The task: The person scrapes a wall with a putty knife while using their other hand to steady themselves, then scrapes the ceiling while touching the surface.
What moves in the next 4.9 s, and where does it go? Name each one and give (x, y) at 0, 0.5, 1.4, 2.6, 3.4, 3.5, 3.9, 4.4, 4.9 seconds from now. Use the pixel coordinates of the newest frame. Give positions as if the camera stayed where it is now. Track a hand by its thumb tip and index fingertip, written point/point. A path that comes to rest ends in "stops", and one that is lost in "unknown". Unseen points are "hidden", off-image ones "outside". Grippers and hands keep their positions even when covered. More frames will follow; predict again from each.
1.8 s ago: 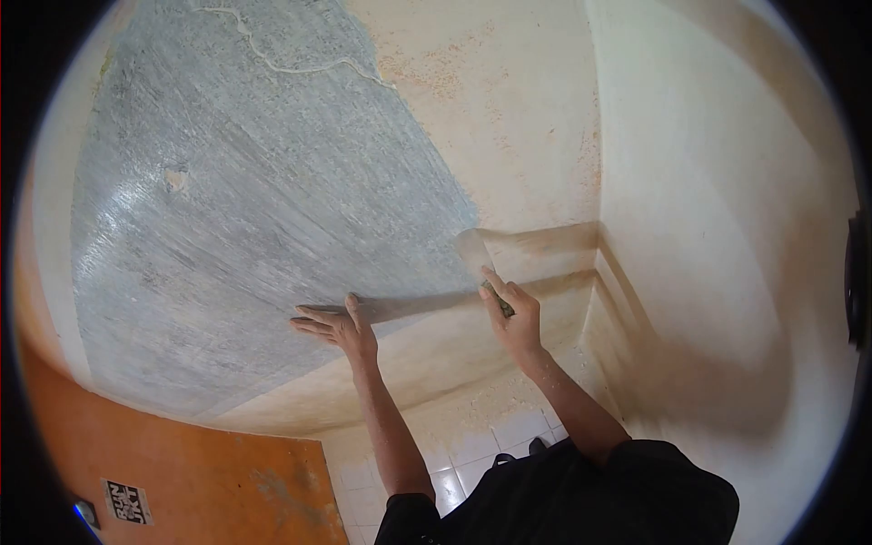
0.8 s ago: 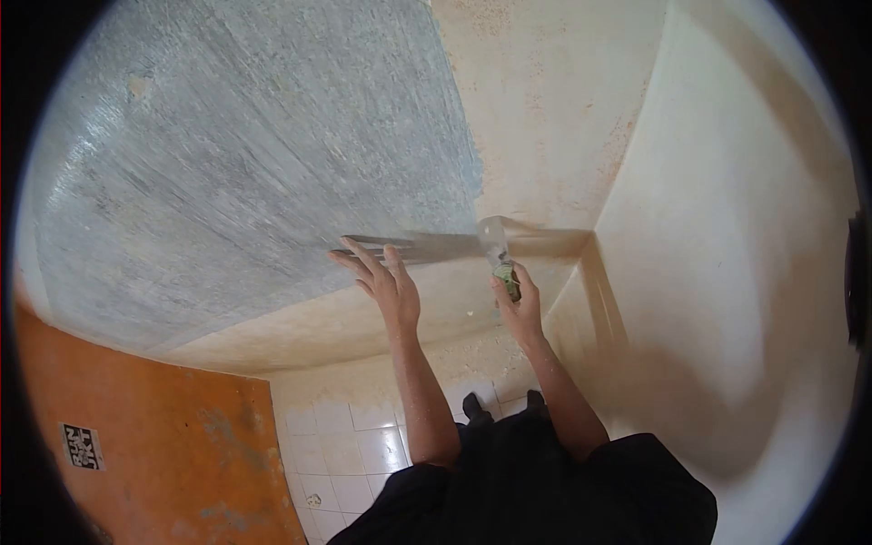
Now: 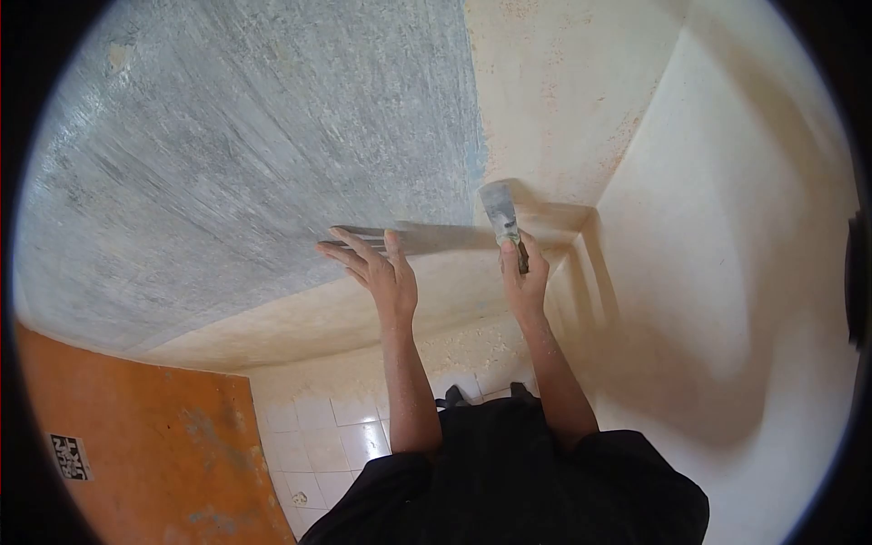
putty knife with green handle: (508, 229) (505, 231) (502, 246) (508, 235) (502, 246) (507, 237) (502, 259) (493, 259) (484, 258)
right hand: (506, 246)/(505, 236) (503, 244)/(504, 233) (500, 257)/(499, 252) (505, 249)/(504, 241) (500, 256)/(500, 252) (503, 254)/(503, 251) (500, 264)/(500, 273) (492, 265)/(492, 279) (485, 264)/(481, 278)

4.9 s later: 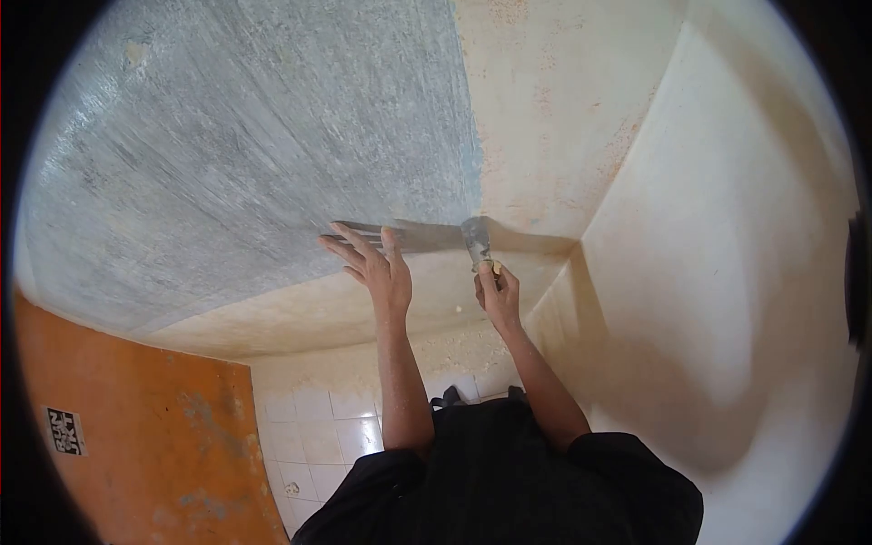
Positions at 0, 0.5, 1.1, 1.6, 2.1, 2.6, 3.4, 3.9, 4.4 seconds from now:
putty knife with green handle: (481, 259) (481, 257) (483, 254) (484, 238) (485, 253) (483, 269) (486, 262) (489, 263) (488, 249)

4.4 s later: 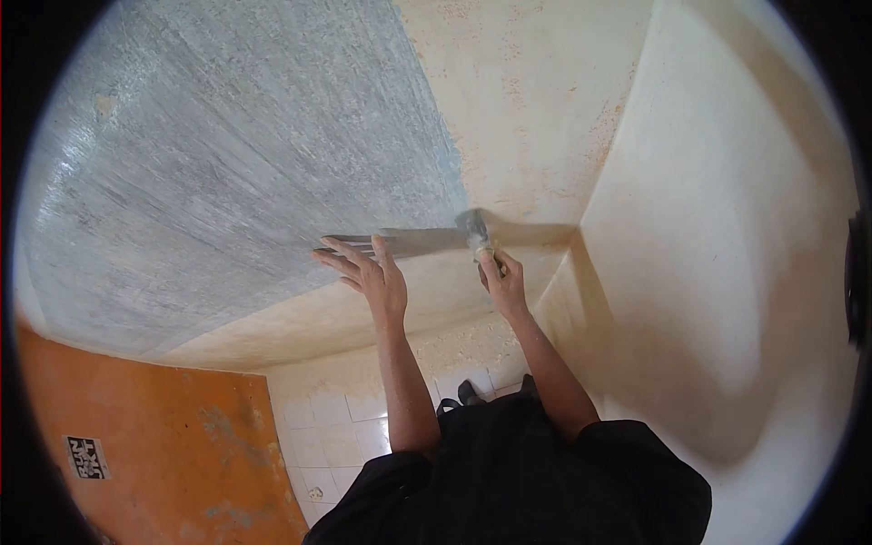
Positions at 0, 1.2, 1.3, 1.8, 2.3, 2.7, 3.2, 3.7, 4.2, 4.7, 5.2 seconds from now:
putty knife with green handle: (481, 247) (473, 254) (475, 257) (476, 258) (476, 259) (480, 268) (481, 267) (480, 265) (484, 268) (481, 256) (485, 263)
right hand: (482, 254)/(479, 269) (479, 260)/(473, 280) (479, 261)/(472, 278) (482, 261)/(474, 280) (481, 265)/(476, 282) (483, 274)/(479, 287) (482, 272)/(481, 287) (479, 270)/(479, 284) (483, 275)/(485, 292) (482, 266)/(482, 282) (485, 270)/(482, 283)

